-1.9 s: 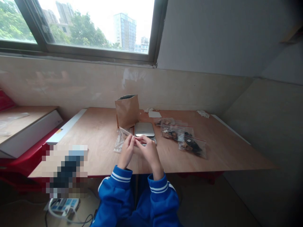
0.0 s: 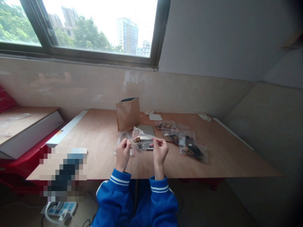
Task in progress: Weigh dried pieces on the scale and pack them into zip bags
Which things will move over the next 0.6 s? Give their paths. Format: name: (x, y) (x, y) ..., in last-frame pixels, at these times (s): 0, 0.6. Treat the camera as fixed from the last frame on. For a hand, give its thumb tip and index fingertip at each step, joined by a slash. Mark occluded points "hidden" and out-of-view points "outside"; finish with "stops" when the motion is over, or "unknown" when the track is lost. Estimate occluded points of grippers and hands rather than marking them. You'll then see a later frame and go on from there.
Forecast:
clear zip bag with red seal: (141, 139) (135, 137)
left hand: (132, 141)/(131, 149) (128, 137)/(138, 136)

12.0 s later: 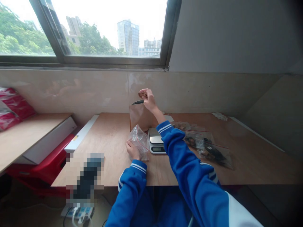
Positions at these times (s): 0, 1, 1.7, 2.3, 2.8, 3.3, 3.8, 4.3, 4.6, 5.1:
clear zip bag with red seal: (139, 141) (139, 140) (145, 142) (150, 146) (141, 144) (140, 145) (145, 149) stops
clear zip bag with red seal: (199, 140) (199, 140) (199, 140) (199, 140) (202, 141) (199, 140) (181, 158) (168, 153) (154, 148) (156, 150)
handful of dried pieces: (143, 95) (136, 103) hidden hidden hidden hidden hidden hidden hidden hidden
left hand: (128, 140)/(132, 141) (128, 140)/(133, 141) (135, 138)/(136, 137) (141, 140)/(141, 139) (133, 140)/(127, 136) (146, 148)/(144, 142) (160, 144)/(165, 142) (158, 144)/(157, 150) (150, 142)/(151, 147) (155, 144)/(153, 150)
right hand: (145, 97)/(141, 93) (139, 104)/(136, 104) (149, 131)/(148, 132) (153, 154)/(154, 142) (193, 144)/(196, 141) (203, 140)/(203, 140) (188, 139)/(184, 139) (166, 141)/(170, 139) (155, 147)/(153, 146) (156, 149)/(153, 149)

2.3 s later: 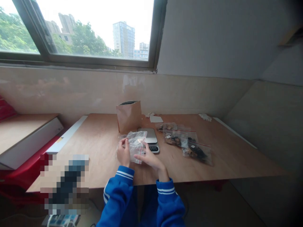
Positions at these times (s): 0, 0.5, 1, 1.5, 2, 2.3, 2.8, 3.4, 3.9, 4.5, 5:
clear zip bag with red seal: (136, 146) (128, 144) (126, 146) (124, 147) (124, 147) (124, 147) (124, 147) (124, 147) (124, 147) (124, 147) hidden
clear zip bag with red seal: (181, 139) (184, 140) (182, 139) (159, 156) (147, 151) (133, 147) (135, 149) (138, 150) (146, 146) (143, 138) (133, 134)
left hand: (127, 140)/(128, 139) (119, 140)/(114, 136) (133, 148)/(132, 142) (142, 144)/(149, 142) (140, 143)/(140, 149) (133, 142)/(135, 146) (137, 143)/(136, 149) (141, 146)/(138, 151) (137, 147)/(134, 154) (135, 140)/(138, 144) (130, 137)/(134, 138)
right hand: (136, 153)/(140, 142) (177, 143)/(180, 140) (186, 139)/(186, 139) (168, 138)/(166, 138) (148, 141)/(153, 138) (136, 146)/(136, 145) (137, 148)/(136, 148) (139, 148)/(138, 148) (157, 140)/(159, 144) (153, 134)/(153, 134) (134, 136)/(135, 132)

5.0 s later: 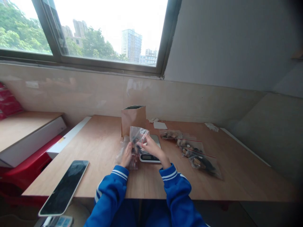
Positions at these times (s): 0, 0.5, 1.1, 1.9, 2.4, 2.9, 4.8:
clear zip bag with red seal: (138, 140) (134, 144) (131, 138) (127, 136) (128, 136) (129, 136) (128, 141)
handful of dried pieces: hidden (136, 140) (133, 131) (131, 100) (133, 108) hidden hidden
left hand: (134, 143)/(137, 144) (129, 142)/(136, 143) (128, 141)/(131, 139) (125, 140)/(129, 139) (125, 140)/(129, 138) (123, 140)/(132, 140) (122, 143)/(125, 142)
right hand: (138, 143)/(139, 138) (131, 139)/(132, 140) (130, 132)/(128, 132) (130, 99)/(127, 97) (133, 108)/(129, 107) (133, 133)/(132, 135) (134, 114)/(135, 111)

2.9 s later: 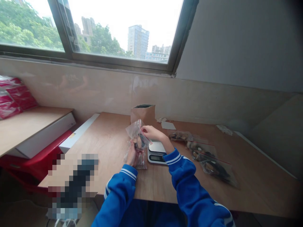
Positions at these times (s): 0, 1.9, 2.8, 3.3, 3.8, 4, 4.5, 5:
handful of dried pieces: hidden (147, 115) (146, 106) hidden hidden hidden hidden hidden
small bunch of black and tan dried pieces: hidden hidden (149, 185) (144, 179) (152, 178) (159, 143) (142, 100) (147, 100)
left hand: (132, 139)/(141, 140) (131, 142)/(133, 141) unknown
right hand: (142, 133)/(141, 135) (145, 113)/(145, 110) (146, 106)/(146, 101) (143, 178)/(139, 175) (150, 174)/(147, 175) (161, 142)/(158, 141) (143, 100)/(139, 99) (148, 99)/(143, 100)

